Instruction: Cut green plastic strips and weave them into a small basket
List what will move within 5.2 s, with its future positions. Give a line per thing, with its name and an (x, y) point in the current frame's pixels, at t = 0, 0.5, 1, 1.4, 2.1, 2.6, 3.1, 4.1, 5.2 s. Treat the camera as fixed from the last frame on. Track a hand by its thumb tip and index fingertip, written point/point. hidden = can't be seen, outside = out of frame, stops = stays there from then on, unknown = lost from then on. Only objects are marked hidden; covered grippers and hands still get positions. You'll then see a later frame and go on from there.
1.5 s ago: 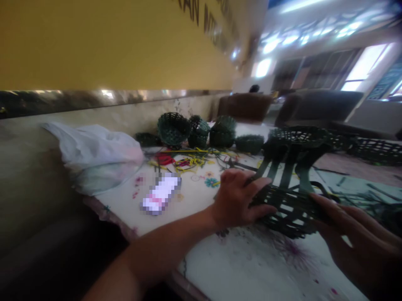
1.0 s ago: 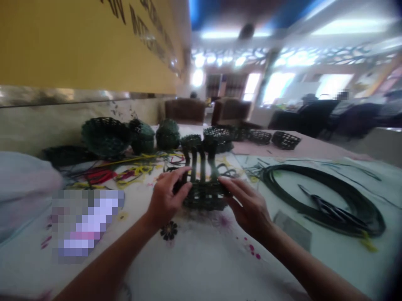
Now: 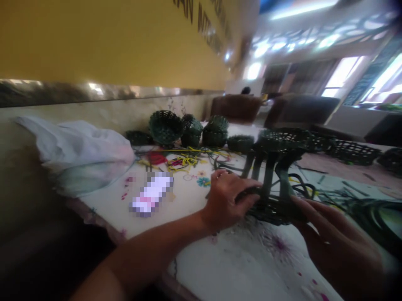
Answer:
partly woven green strip basket: (271, 192) (268, 192) (271, 192) (268, 193) (278, 199) (288, 201) (284, 204) (277, 201) (275, 202)
left hand: (261, 196)/(260, 186) (257, 193)/(261, 184) (255, 193)/(259, 181) (259, 194)/(255, 175) (249, 185)/(242, 166) (278, 218)/(277, 184) (284, 228)/(285, 208) (265, 202)/(250, 209) (270, 214)/(265, 206)
right hand: (297, 217)/(301, 198) (297, 216)/(300, 195) (296, 217)/(304, 195) (289, 222)/(309, 198) (301, 222)/(302, 206) (302, 229)/(305, 208) (293, 229)/(293, 210) (300, 217)/(299, 213) (292, 215)/(295, 192)

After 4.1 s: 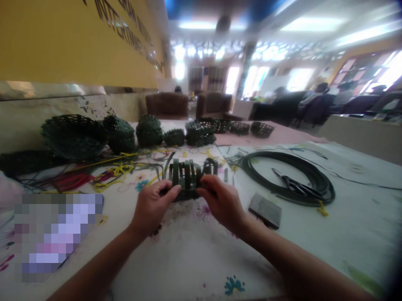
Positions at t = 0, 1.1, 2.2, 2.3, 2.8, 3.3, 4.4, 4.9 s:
left hand: (179, 186)/(173, 197) (187, 193)/(185, 189) (180, 193)/(167, 167) (184, 197)/(169, 167) (182, 192)/(178, 170) (186, 194)/(188, 183) (167, 179)/(173, 171) (172, 184)/(175, 182)
right hand: (201, 187)/(200, 185) (199, 187)/(197, 170) (197, 193)/(205, 179) (197, 192)/(207, 178) (199, 190)/(208, 176) (188, 201)/(188, 177) (202, 191)/(196, 177) (201, 191)/(194, 180)

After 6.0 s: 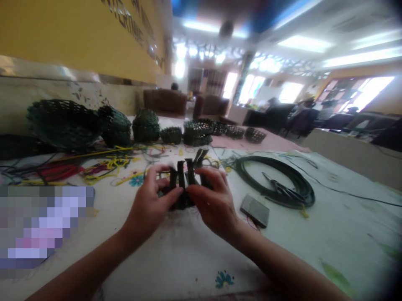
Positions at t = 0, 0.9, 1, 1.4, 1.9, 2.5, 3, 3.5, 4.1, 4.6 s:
partly woven green strip basket: (185, 184) (181, 187) (181, 187) (180, 185) (182, 181) (182, 179) (180, 176) (128, 133) (150, 142) (160, 153)
left hand: (183, 186)/(171, 171) (182, 189)/(180, 192) (181, 187)/(178, 191) (176, 182)/(175, 181) (184, 194)/(174, 156) (185, 198)/(183, 191) (183, 191)/(177, 193) (136, 155)/(131, 154) (149, 163)/(143, 164) (156, 176)/(160, 181)
right hand: (194, 189)/(188, 193) (193, 188)/(187, 194) (192, 189)/(185, 195) (180, 205)/(179, 190) (187, 198)/(184, 186) (189, 199)/(183, 196) (192, 194)/(188, 189) (209, 169)/(208, 167) (197, 183)/(198, 183) (151, 179)/(149, 180)

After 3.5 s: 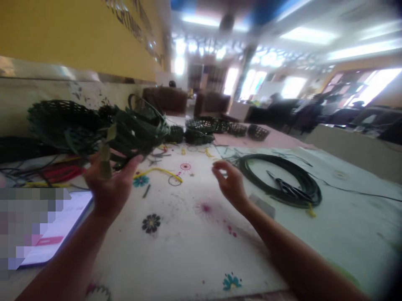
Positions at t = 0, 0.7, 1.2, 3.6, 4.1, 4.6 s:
partly woven green strip basket: (131, 134) (153, 143) (164, 154) (157, 148) (152, 149) (142, 142)
left hand: (139, 156)/(134, 155) (152, 164)/(147, 166) (161, 178)/(164, 183) (158, 173)/(162, 170) (151, 171)/(157, 171) (140, 160)/(138, 166)
right hand: (214, 169)/(212, 167) (201, 183)/(202, 183) (155, 180)/(152, 181) unknown

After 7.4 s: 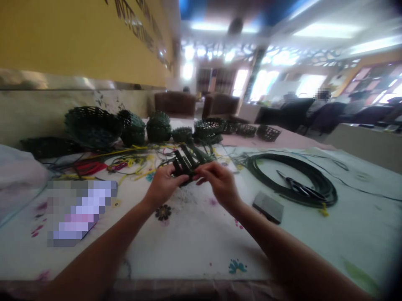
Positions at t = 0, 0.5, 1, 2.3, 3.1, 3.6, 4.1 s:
left hand: (189, 177)/(189, 173) (183, 171)/(181, 168) (189, 175)/(187, 173) (190, 178)/(186, 175) (190, 176)/(189, 173) (191, 178)/(191, 175) (189, 174)/(187, 171)
right hand: (201, 169)/(202, 173) (204, 171)/(211, 175) (201, 175)/(198, 176) (196, 180)/(208, 189) (196, 181)/(197, 178) (199, 176)/(200, 182) (195, 184)/(196, 181)

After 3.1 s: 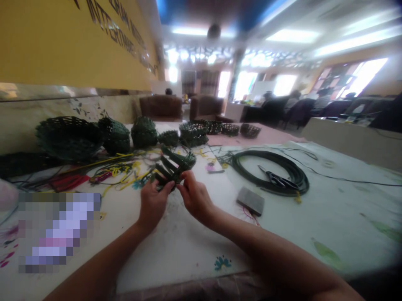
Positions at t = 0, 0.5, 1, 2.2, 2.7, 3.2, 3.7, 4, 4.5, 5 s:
left hand: (173, 181)/(171, 178) (174, 182)/(174, 180) (171, 179)/(169, 176) (172, 180)/(171, 179) (173, 181)/(170, 181) (175, 183)/(174, 179) (172, 182)/(172, 177) (172, 181)/(172, 176) (176, 184)/(174, 178) (172, 184)/(175, 186)
right hand: (179, 186)/(179, 182) (182, 181)/(183, 186) (178, 188)/(178, 185) (182, 186)/(190, 191) (182, 184)/(191, 189) (183, 181)/(185, 188) (181, 184)/(182, 189) (179, 186)/(181, 193) (183, 181)/(187, 188) (186, 184)/(178, 180)

